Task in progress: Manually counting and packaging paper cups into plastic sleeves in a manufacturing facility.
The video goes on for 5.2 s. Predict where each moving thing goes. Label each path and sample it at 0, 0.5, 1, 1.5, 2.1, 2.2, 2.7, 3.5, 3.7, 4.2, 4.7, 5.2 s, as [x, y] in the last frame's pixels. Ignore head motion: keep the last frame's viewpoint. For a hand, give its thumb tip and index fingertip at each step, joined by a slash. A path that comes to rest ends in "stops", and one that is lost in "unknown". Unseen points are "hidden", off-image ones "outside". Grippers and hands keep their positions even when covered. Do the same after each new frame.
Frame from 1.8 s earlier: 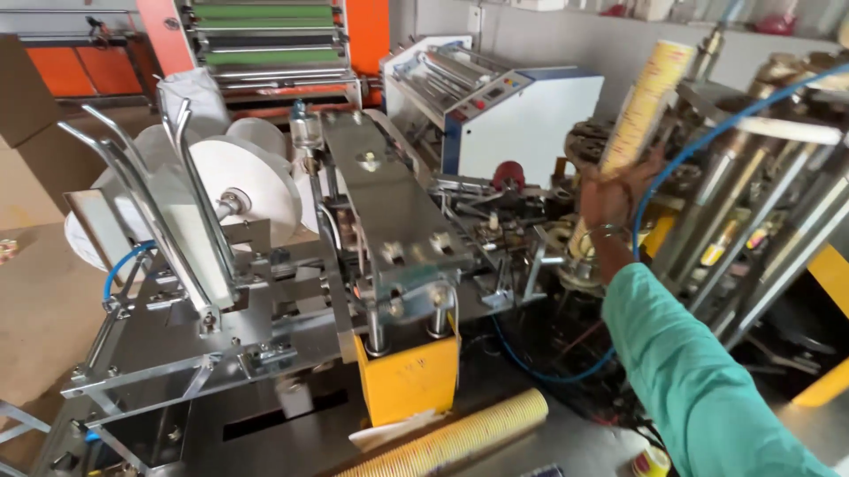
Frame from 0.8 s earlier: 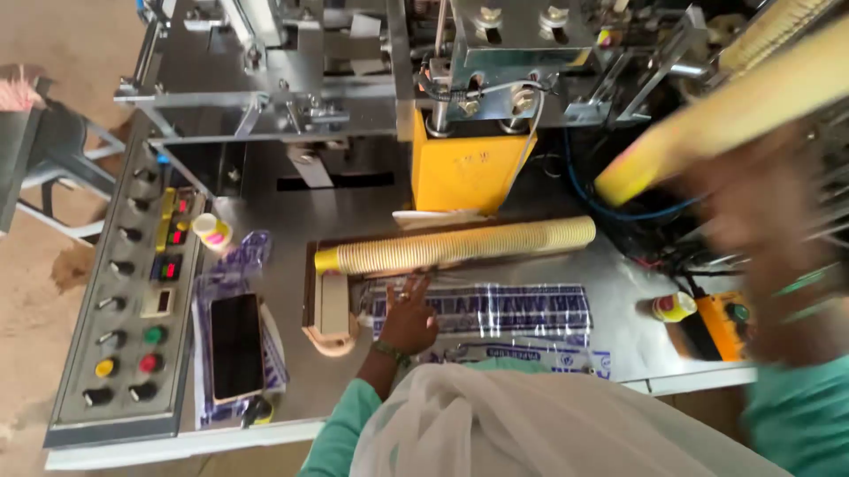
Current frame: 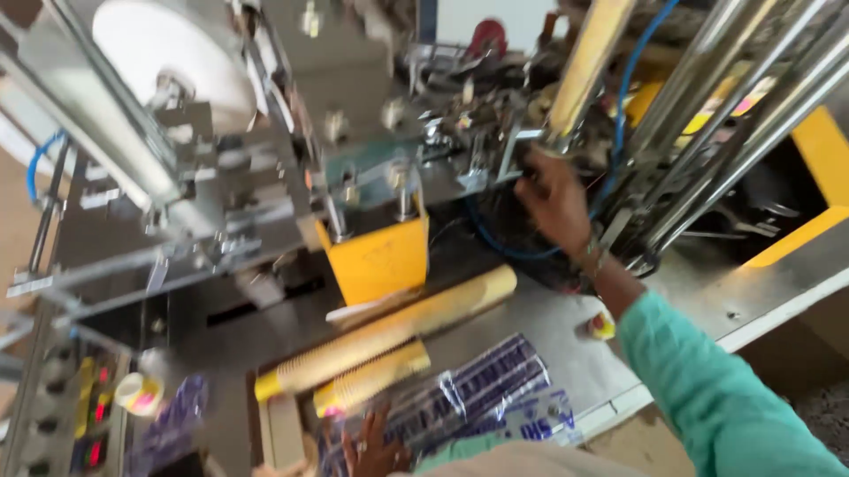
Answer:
long stack of yellow paper cups: [588, 66] [592, 27] [560, 128] [510, 284] [411, 377] [415, 376] [433, 456] stops
stack of yellow paper cups: [345, 352] [345, 352] [345, 352] [345, 352] [345, 352] [345, 352] [342, 362] [345, 375] [387, 402] [418, 408] [412, 424] [383, 423]
stack of yellow paper cups: hidden hidden hidden hidden hidden hidden [470, 295] [481, 308] stops
clear plastic sleeve with purple print: [517, 419] [517, 419] [517, 419] [517, 419] [448, 454] [448, 453] [436, 403] [380, 423] [357, 448] [348, 419] [360, 392] [381, 450]
right hand: [516, 192]/[531, 163] [542, 88]/[612, 57] outside [474, 314]/[494, 288] [478, 312]/[490, 292] [483, 294]/[491, 272] [418, 344]/[407, 314] [408, 374]/[388, 339] [405, 419]/[383, 368] [391, 403]/[359, 342] outside/[443, 444] [464, 464]/[443, 418]

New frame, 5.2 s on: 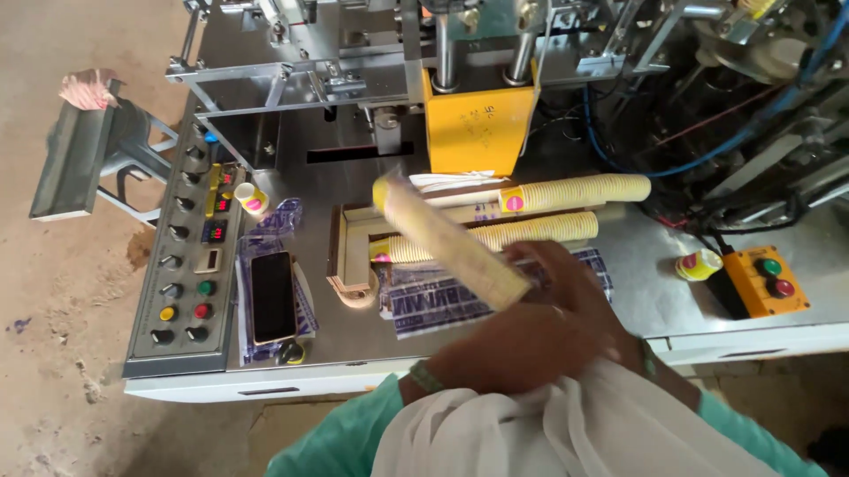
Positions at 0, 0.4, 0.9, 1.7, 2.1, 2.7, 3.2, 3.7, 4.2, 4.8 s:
stack of yellow paper cups: [454, 245] [564, 271] [590, 293] [504, 292] [481, 279] [501, 317] [521, 306] [531, 266] [397, 229] [316, 341]
stack of yellow paper cups: [574, 192] [574, 192] [574, 192] [574, 192] [574, 192] [574, 192] [574, 192] [574, 192] [520, 191] [476, 197]
clear plastic sleeve with purple print: [454, 245] [558, 291] [568, 255] [497, 274] [478, 261] [500, 303] [518, 298] [532, 263] [396, 218] [311, 347]
left hand: [577, 359]/[592, 340] [531, 306]/[537, 231] [527, 254]/[535, 222] [527, 283]/[520, 257] [485, 263]/[485, 235] [500, 289]/[510, 298] [515, 295]/[529, 300] [511, 330]/[489, 281] [422, 289]/[397, 274] [334, 342]/[331, 346]
right hand: [521, 293]/[512, 250] [542, 292]/[542, 315] [613, 195]/[596, 200] [557, 245]/[544, 232] [506, 283]/[530, 267] [521, 267]/[511, 254] [542, 260]/[539, 253] [624, 179]/[620, 170] [574, 190]/[595, 166] [536, 223]/[532, 190]

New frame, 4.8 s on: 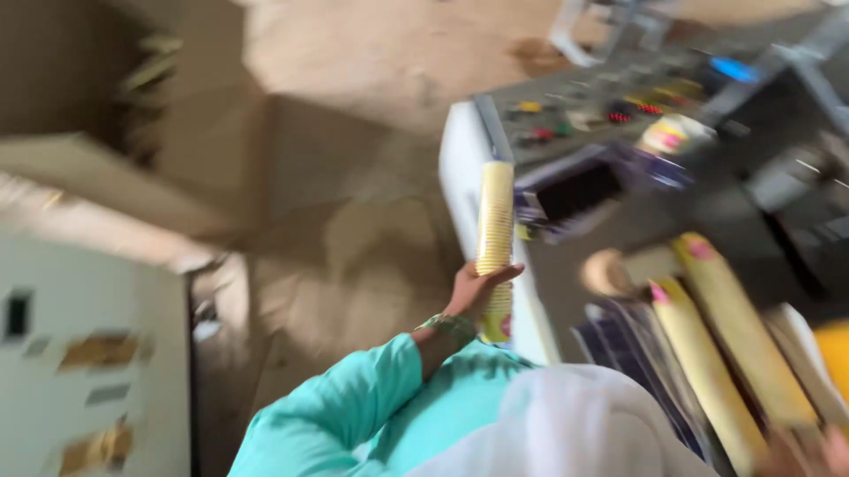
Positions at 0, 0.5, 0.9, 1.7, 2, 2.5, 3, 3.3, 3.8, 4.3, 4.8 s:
stack of yellow paper cups: [496, 249] outside hidden hidden hidden hidden hidden hidden hidden hidden hidden
stack of yellow paper cups: [743, 329] [678, 267] stops
clear plastic sleeve with purple print: [496, 249] outside hidden hidden hidden hidden hidden hidden hidden hidden hidden
clear plastic sleeve with purple print: hidden hidden [644, 375] [660, 395] [669, 398] [678, 390] [674, 373] [647, 353] [699, 366] [710, 382] [733, 451]
left hand: [511, 266]/[500, 263] [18, 100]/[36, 106] [578, 340]/[599, 325] [644, 378]/[659, 364] [601, 316]/[619, 317] [643, 327]/[628, 316] [654, 311]/[648, 299] [639, 257]/[615, 259] [696, 317]/[689, 318] [722, 347]/[716, 345] [731, 390]/[709, 373]

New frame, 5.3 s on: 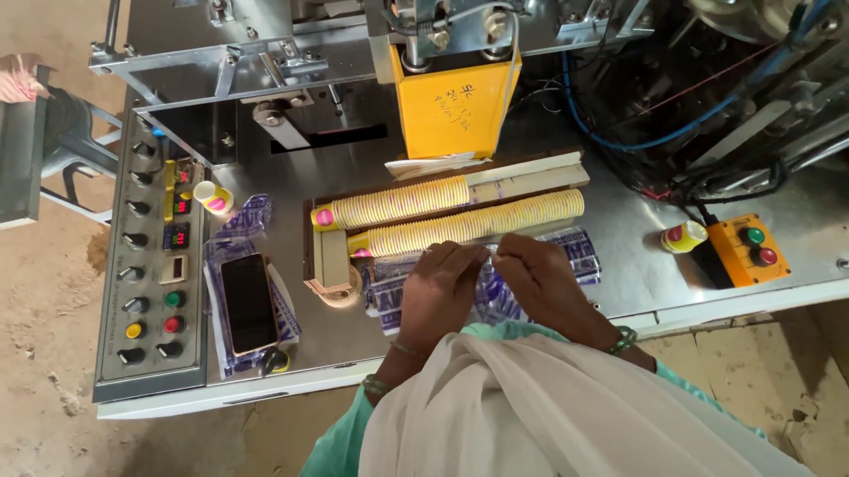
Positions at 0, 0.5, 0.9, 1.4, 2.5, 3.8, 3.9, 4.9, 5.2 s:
stack of yellow paper cups: [390, 204] [390, 204] [390, 204] [390, 204] [455, 253] [448, 262] [556, 284] [502, 244] [496, 276]
clear plastic sleeve with purple print: [488, 289] [445, 271] [455, 261] [437, 267] [401, 246] [470, 273] [564, 307] [487, 234] [487, 257]
left hand: [478, 261]/[476, 249] [408, 265]/[408, 267] [423, 261]/[417, 264] [391, 249]/[386, 258] [382, 162]/[377, 147] [576, 362]/[592, 300] [553, 346]/[551, 261] [511, 247]/[509, 237] [518, 275]/[509, 259]
right hand: [496, 264]/[501, 272] [481, 192]/[480, 189] [472, 187]/[471, 181] [496, 181]/[497, 167] [440, 241]/[422, 159] [525, 267]/[530, 264] [532, 286]/[534, 292] [538, 244]/[530, 245] [547, 237]/[543, 219]

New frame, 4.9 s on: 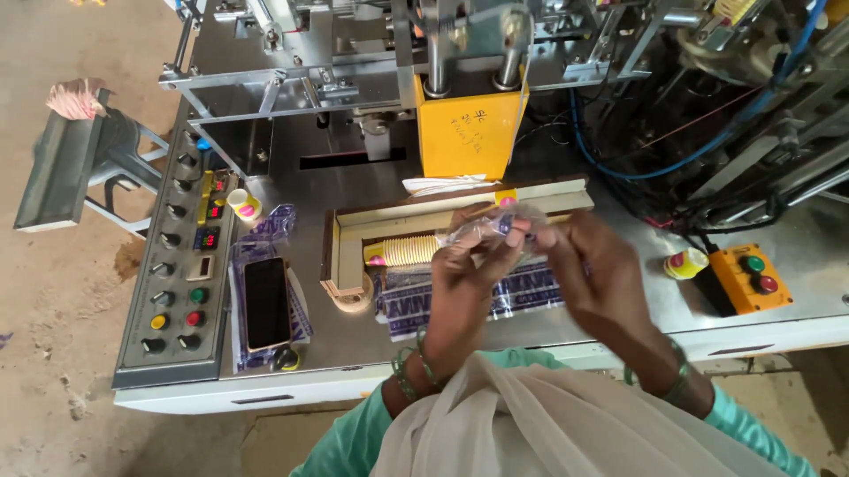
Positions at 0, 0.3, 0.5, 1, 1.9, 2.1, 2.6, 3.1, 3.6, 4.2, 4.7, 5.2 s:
long stack of yellow paper cups: [424, 248] [424, 248] [424, 248] [424, 248] [424, 248] [424, 248] [457, 238] [492, 207] [486, 198] [492, 200] [470, 191] [454, 184]
stack of yellow paper cups: [511, 245] [505, 272] [518, 290] [482, 315] outside hidden hidden hidden hidden hidden hidden hidden
clear plastic sleeve with purple print: [497, 233] [497, 252] [511, 269] [480, 302] outside hidden hidden hidden hidden hidden hidden hidden
single yellow paper cup: [505, 200] [505, 200] [505, 200] [505, 200] [505, 200] [505, 200] [505, 200] [505, 200] [505, 200] [360, 223] [354, 222] [349, 221]
left hand: [519, 243]/[517, 234] [524, 267]/[517, 253] [507, 258]/[504, 235] [481, 285]/[488, 282] outside outside [416, 274]/[414, 242] [430, 242]/[433, 214] [426, 230]/[432, 198] [357, 231]/[360, 217] [369, 214]/[363, 209] [453, 209]/[455, 198]
right hand: [543, 244]/[536, 247] [551, 237]/[548, 220] [524, 246]/[550, 224] [504, 247]/[493, 231] [482, 194]/[475, 184] [461, 201]/[455, 185] [546, 218]/[573, 190] [617, 218]/[618, 199] [609, 191]/[616, 179] [587, 209]/[602, 191] [572, 212]/[577, 197] [505, 208]/[505, 182]

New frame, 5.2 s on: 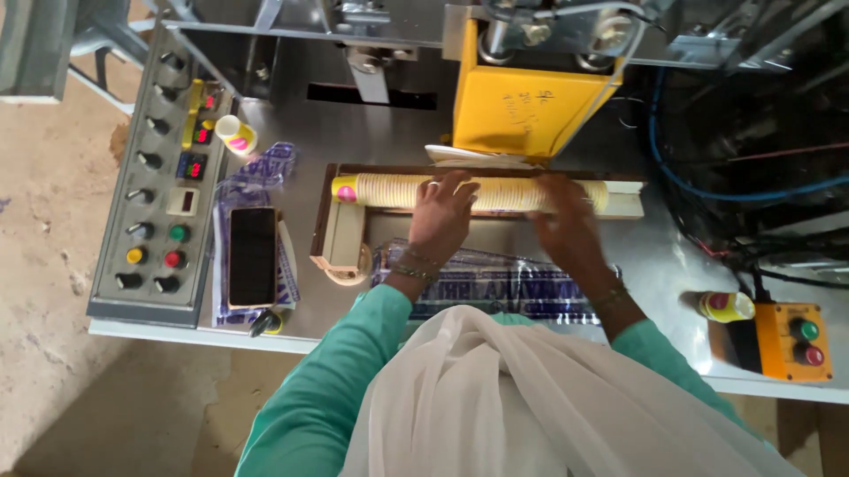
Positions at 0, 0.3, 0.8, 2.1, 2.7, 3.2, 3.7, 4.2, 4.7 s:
clear plastic sleeve with purple print: [497, 281] [497, 281] [497, 281] [499, 293] [497, 284] [498, 297] [501, 308] [515, 270] [439, 275]
left hand: [470, 201]/[476, 187] [500, 201]/[499, 180] [503, 201]/[497, 178] [459, 305]/[457, 293] [391, 270]/[397, 259] [385, 296]/[371, 306] [485, 326]/[458, 319] [433, 236]/[420, 248] [381, 212]/[372, 208]
right hand: [534, 213]/[543, 182] [501, 215]/[505, 179] [503, 213]/[506, 177] [536, 326]/[565, 292] [610, 290]/[612, 284] [646, 277]/[659, 264] [508, 326]/[515, 329] [462, 352]/[469, 348] [477, 224]/[478, 176]

